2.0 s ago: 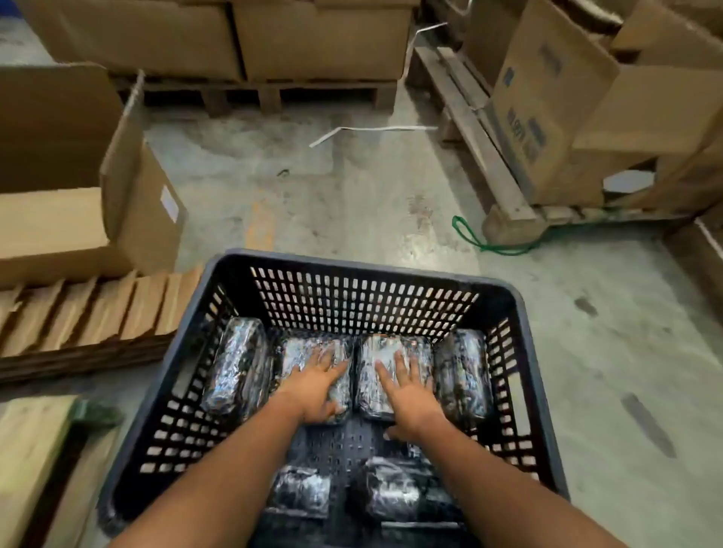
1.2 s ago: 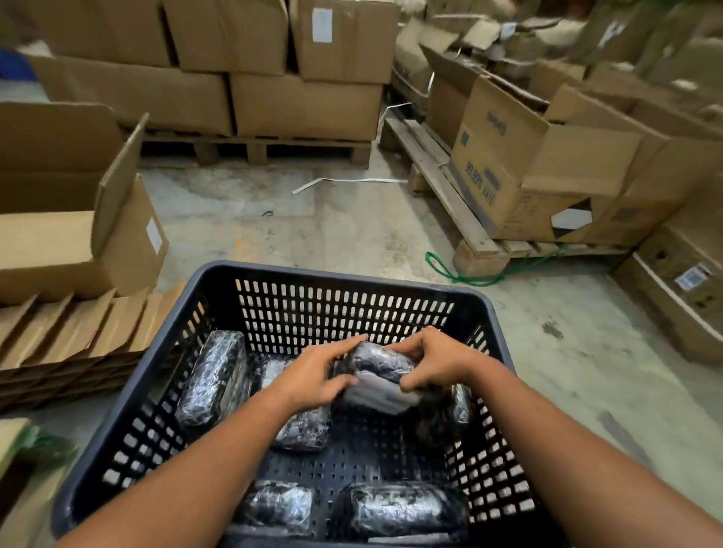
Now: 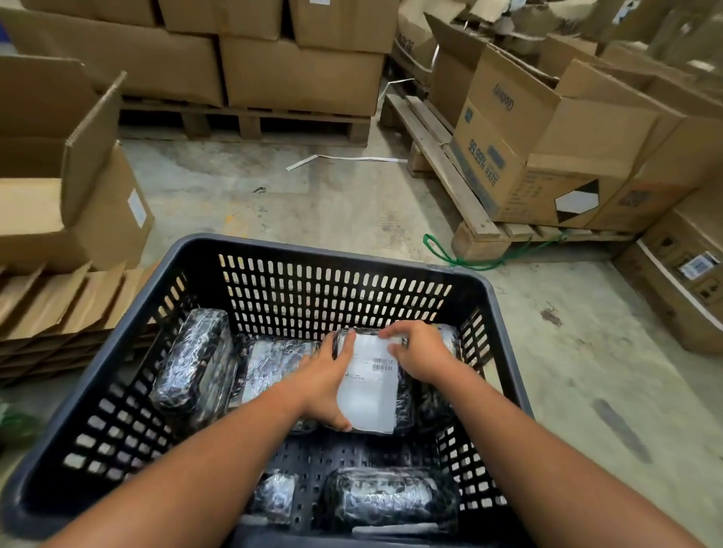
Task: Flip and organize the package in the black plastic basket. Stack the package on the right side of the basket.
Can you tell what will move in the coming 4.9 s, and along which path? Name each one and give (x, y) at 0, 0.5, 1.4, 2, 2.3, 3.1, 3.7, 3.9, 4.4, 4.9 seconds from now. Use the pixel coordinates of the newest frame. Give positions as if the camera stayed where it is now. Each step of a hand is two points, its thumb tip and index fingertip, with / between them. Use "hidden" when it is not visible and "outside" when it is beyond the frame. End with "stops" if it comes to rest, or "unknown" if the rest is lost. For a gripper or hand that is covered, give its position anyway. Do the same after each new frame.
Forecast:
black plastic-wrapped package with white label: (371, 382) (365, 381) (364, 423) stops
black plastic-wrapped package with white label: (438, 384) (438, 384) (416, 379) (418, 334) (381, 326) (375, 359) (370, 364) (371, 365) (367, 406) (367, 406)
black plastic-wrapped package with white label: (390, 501) (390, 501) (390, 501) (390, 501) (390, 501) (390, 501) (390, 501) (390, 501) (392, 499) (381, 460)
left hand: (348, 430)/(353, 328) (345, 430)/(344, 346) (353, 422)/(366, 360) (411, 402)/(409, 309) (366, 351)/(365, 278) (369, 417)/(351, 303) (361, 413)/(342, 315) (360, 416)/(349, 325) (357, 514)/(392, 476) (343, 472)/(387, 414)
right hand: (390, 348)/(379, 335) (381, 431)/(385, 356) (397, 345)/(407, 322) (423, 305)/(432, 281) (423, 275)/(426, 279) (388, 398)/(405, 314) (386, 393)/(397, 318) (384, 393)/(394, 320) (436, 532)/(421, 480) (422, 471)/(418, 438)

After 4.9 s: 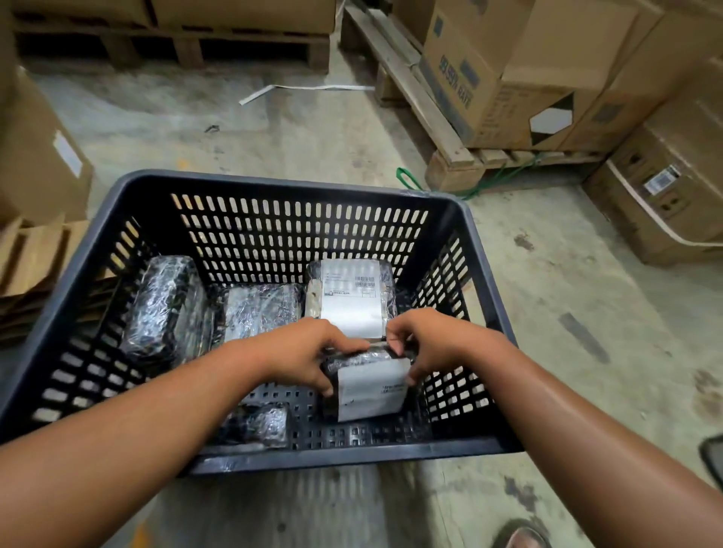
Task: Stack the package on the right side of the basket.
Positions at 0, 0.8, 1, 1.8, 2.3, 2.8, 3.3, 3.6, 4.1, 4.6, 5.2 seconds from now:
black plastic-wrapped package with white label: (368, 384) (364, 287) (351, 289) (352, 280) stops
black plastic-wrapped package with white label: (260, 319) (260, 319) (260, 319) (260, 319) (260, 319) (260, 319) (247, 318) (238, 306) (226, 289) (224, 287) (229, 282)
black plastic-wrapped package with white label: (165, 312) (165, 312) (165, 312) (165, 312) (165, 312) (165, 312) (156, 325) (152, 325) (150, 302) stops
left hand: (333, 397)/(371, 342) (346, 345)/(327, 213) (349, 337)/(308, 229) (341, 336)/(320, 238) (320, 312)/(297, 223) (198, 329)/(200, 255) (183, 351)/(192, 279) (182, 348)/(192, 270) (203, 317)/(189, 212) (220, 284)/(217, 207) (227, 352)/(217, 229)
right hand: (408, 388)/(402, 359) (396, 243)/(387, 226) (374, 256)/(385, 225) (372, 324)/(383, 239) (358, 309)/(370, 239) (236, 337)/(225, 290) (270, 348)/(206, 328) (249, 340)/(221, 333) (259, 275)/(231, 236) (259, 288)/(246, 219) (267, 341)/(269, 224)

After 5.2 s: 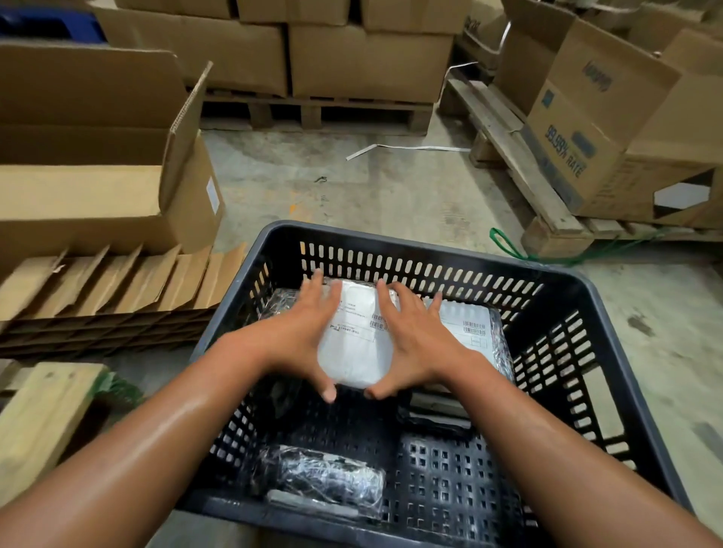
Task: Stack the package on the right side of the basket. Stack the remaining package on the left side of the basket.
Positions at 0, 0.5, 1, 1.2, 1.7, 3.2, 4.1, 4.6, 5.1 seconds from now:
black plastic-wrapped package with white label: (355, 336) (344, 363) (356, 360) (357, 357) (357, 398) stops
black plastic-wrapped package with white label: (278, 339) (278, 339) (278, 339) (278, 339) (283, 351) (326, 342) (369, 322) (357, 337) (363, 342)
left hand: (332, 400)/(336, 278) (321, 396)/(323, 329) (322, 397)/(342, 336) (325, 399)/(340, 337) (300, 350)/(346, 311) (277, 311)/(253, 233) (344, 332)/(338, 266) (338, 351)/(322, 291) (334, 410)/(326, 304)
right hand: (367, 394)/(381, 278) (361, 415)/(364, 306) (375, 402)/(387, 362) (382, 401)/(396, 374) (366, 386)/(382, 369) (353, 323)/(355, 277) (372, 345)/(392, 265) (360, 409)/(371, 295) (363, 412)/(384, 317)

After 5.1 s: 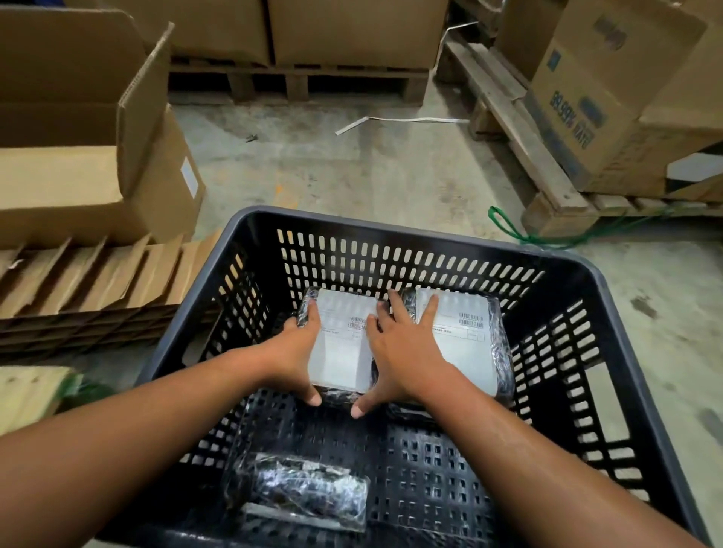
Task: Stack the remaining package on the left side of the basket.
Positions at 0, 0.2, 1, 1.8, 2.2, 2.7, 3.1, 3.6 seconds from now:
black plastic-wrapped package with white label: (342, 343) (341, 342) (335, 411) stops
black plastic-wrapped package with white label: (305, 492) (305, 492) (305, 492) (311, 468) (332, 382) (347, 328) (345, 331) (347, 325)
left hand: (318, 410)/(310, 296) (321, 406)/(313, 293) (315, 399)/(334, 296) (255, 451)/(326, 404) (290, 343)/(339, 312) (320, 310)/(329, 256) (317, 394)/(325, 280) (321, 380)/(332, 266)
right hand: (349, 411)/(373, 308) (343, 403)/(372, 309) (359, 383)/(358, 319) (348, 481)/(320, 421) (385, 356)/(368, 318) (388, 287)/(382, 268) (347, 346)/(363, 279) (345, 382)/(379, 281)

